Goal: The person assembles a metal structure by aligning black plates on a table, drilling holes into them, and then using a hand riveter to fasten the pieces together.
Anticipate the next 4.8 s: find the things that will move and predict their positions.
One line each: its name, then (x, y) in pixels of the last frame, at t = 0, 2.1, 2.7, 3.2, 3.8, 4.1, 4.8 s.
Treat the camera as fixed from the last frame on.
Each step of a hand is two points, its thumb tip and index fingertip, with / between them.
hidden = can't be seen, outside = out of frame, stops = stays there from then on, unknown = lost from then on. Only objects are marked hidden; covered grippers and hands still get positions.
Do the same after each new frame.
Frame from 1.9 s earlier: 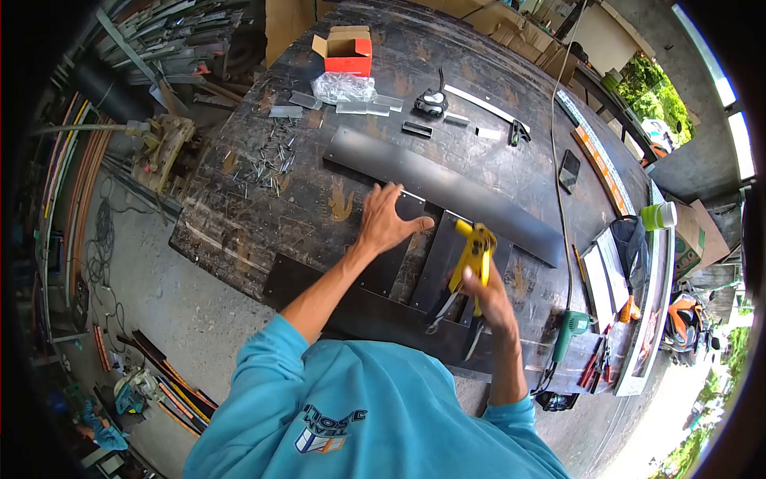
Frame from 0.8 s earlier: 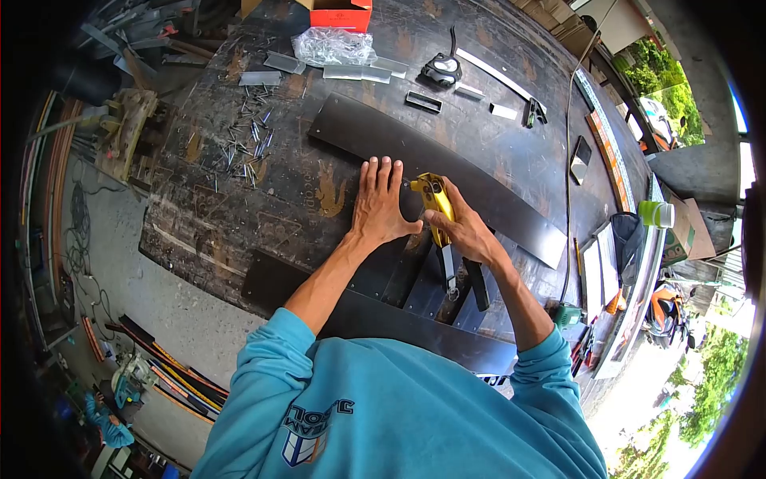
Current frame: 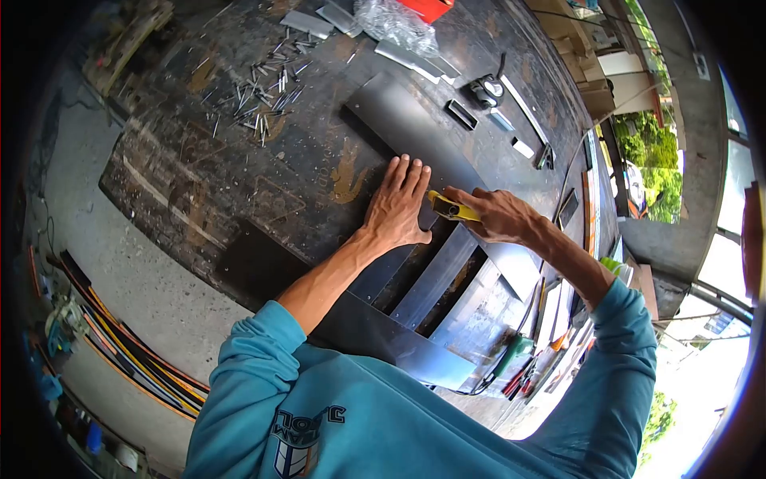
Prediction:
yellow hand riveter: (461, 211) hidden (455, 222) (448, 221) (438, 223) (437, 208) (449, 218)

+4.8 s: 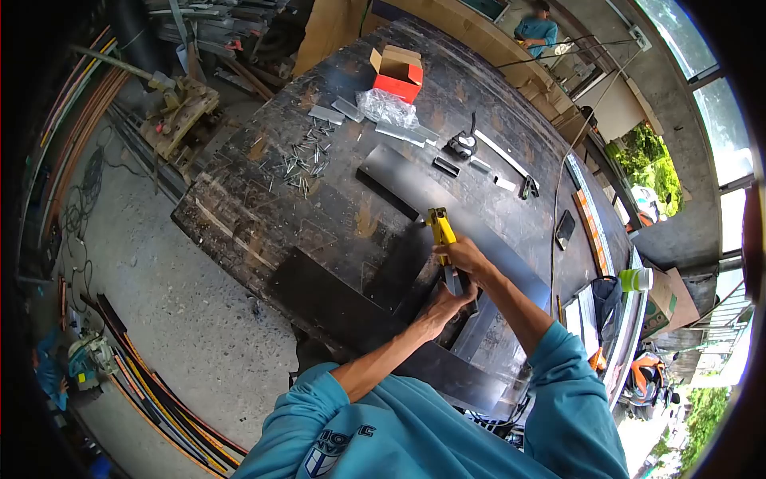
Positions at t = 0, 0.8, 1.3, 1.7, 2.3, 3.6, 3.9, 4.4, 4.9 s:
yellow hand riveter: (445, 239) (541, 333) (529, 440) (544, 399) (544, 399) (544, 399) (544, 399) hidden hidden
green electric drill: (549, 367) (549, 367) (549, 367) (547, 364) (569, 362) (486, 248) (486, 245) (474, 234) (471, 220)
left hand: (468, 283)/(461, 277) (437, 280)/(426, 256) (437, 246)/(440, 214) (427, 223)/(429, 188) (424, 222)/(440, 181) (422, 235)/(442, 181) stops
right hand: (432, 255)/(445, 237) (510, 355)/(517, 343) (531, 441)/(533, 441) (532, 366)/(555, 372) (563, 369)/(574, 356) (504, 275)/(499, 234) (503, 273)/(501, 231) (497, 255)/(490, 215) (491, 240)/(483, 201)

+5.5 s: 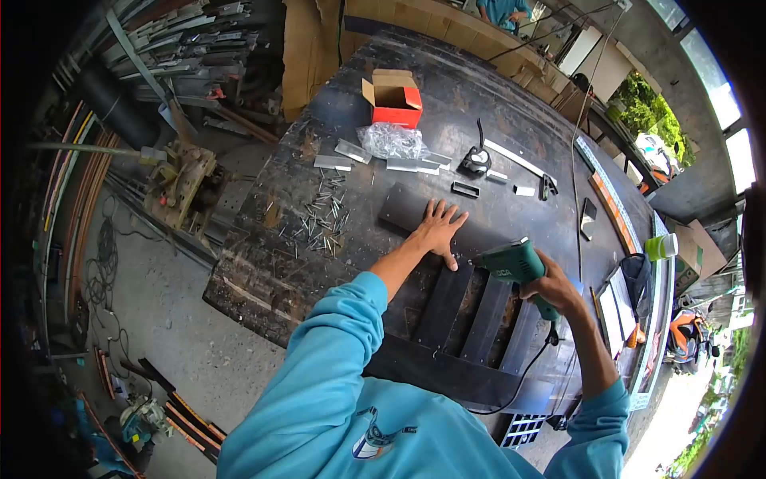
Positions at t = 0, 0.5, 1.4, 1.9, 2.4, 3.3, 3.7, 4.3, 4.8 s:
yellow hand riveter: hidden hidden (593, 384) (641, 390) (492, 391) (464, 413) (472, 387) (494, 308) (493, 298)
green electric drill: (515, 263) (615, 362) (574, 344) stops
left hand: (450, 275)/(465, 214) (422, 245)/(421, 214) (352, 266)/(345, 253) (357, 255)/(353, 252) (418, 315)/(418, 296) (418, 388)/(429, 383) (437, 346)/(451, 345) (368, 409)/(362, 403) (418, 409)/(411, 396)
right hand: (526, 297)/(520, 257) (607, 403)/(626, 357) (581, 387)/(586, 390) (611, 369)/(606, 364) (495, 390)/(489, 376) (458, 421)/(454, 388) (462, 394)/(466, 357) (500, 282)/(487, 277) (496, 271)/(489, 270)

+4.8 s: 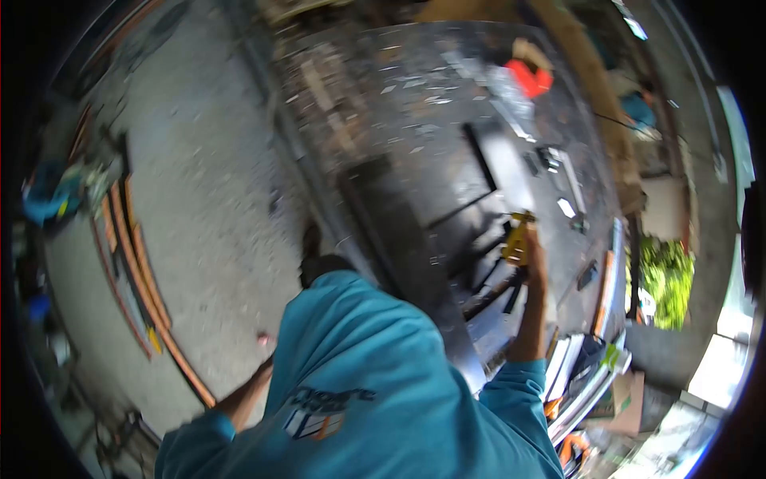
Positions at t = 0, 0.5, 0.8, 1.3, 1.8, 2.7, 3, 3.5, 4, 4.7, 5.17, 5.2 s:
yellow hand riveter: (515, 245) (526, 235) (526, 233) (522, 240) (519, 243) (511, 237) (518, 230) (521, 231) (521, 227) (518, 224) (512, 231) (512, 231)
left hand: (372, 309)/(371, 293) (324, 371)/(317, 351) (310, 384)/(306, 368) (295, 376)/(296, 370) (295, 275)/(302, 274) (487, 216)/(498, 197) (489, 211)/(498, 194) (489, 211)/(497, 195) (527, 276)/(506, 271) (525, 274)/(500, 265) (499, 286)/(489, 269) (501, 282)/(492, 271)
right hand: (530, 226)/(519, 226) (532, 220)/(523, 221) (528, 220)/(519, 223) (532, 219)/(521, 223) (521, 225)/(511, 222) (517, 220)/(525, 221) (517, 223)/(527, 219) (515, 230)/(527, 216) (517, 222)/(525, 215) (511, 216)/(515, 217) (493, 233)/(500, 237) (495, 235)/(503, 238)

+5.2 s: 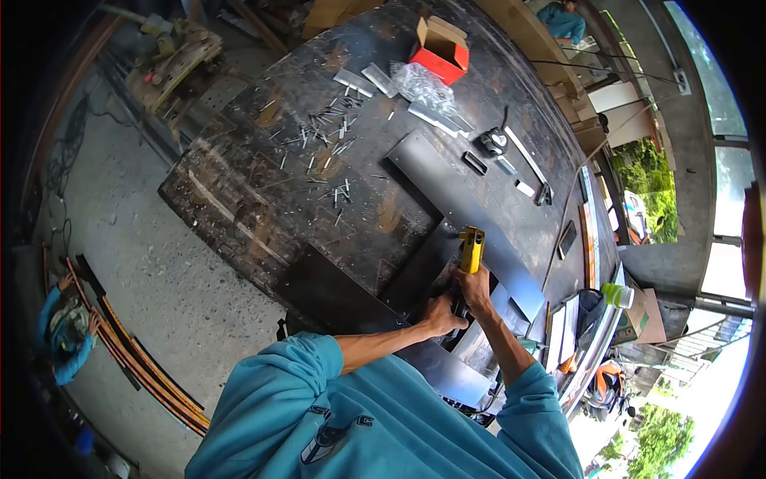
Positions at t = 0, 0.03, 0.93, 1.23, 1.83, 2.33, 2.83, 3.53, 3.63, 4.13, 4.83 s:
yellow hand riveter: (470, 257) (470, 257) (427, 243) (447, 424) (521, 387) hidden hidden hidden hidden hidden hidden
left hand: (471, 322)/(457, 302) (471, 318)/(460, 304) (446, 313)/(449, 290) (423, 353)/(439, 326) (431, 332)/(437, 311) (456, 249)/(503, 238) (460, 246)/(502, 239) (463, 245)/(501, 240) (460, 246)/(502, 241) (473, 266)/(503, 239) (469, 267)/(512, 242)
right hand: (451, 267)/(460, 266) (453, 269)/(463, 266) (442, 281)/(456, 263) (443, 440)/(459, 433) (515, 394)/(528, 394) (408, 353)/(418, 345) (417, 360)/(425, 354) (411, 350)/(417, 346) (412, 350)/(418, 346) (424, 334)/(442, 326) (430, 332)/(444, 322)

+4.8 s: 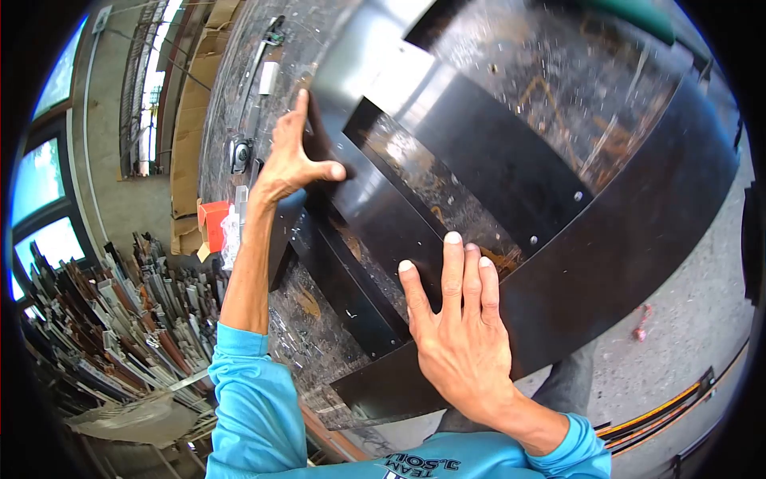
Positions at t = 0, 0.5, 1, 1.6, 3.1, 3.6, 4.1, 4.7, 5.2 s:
green electric drill: (634, 14) (634, 14) outside outside outside outside stops
left hand: (345, 179)/(298, 92) (352, 178)/(298, 96) (342, 174)/(285, 103) (347, 178)/(287, 108) (349, 182)/(292, 111) (267, 273)/(255, 271) (277, 307)/(268, 303) (243, 336)/(246, 330) (263, 456)/(276, 458)
right hand: (427, 312)/(418, 267) (434, 267)/(424, 195) (569, 9)/outside (174, 38)/outside (637, 4)/outside unknown

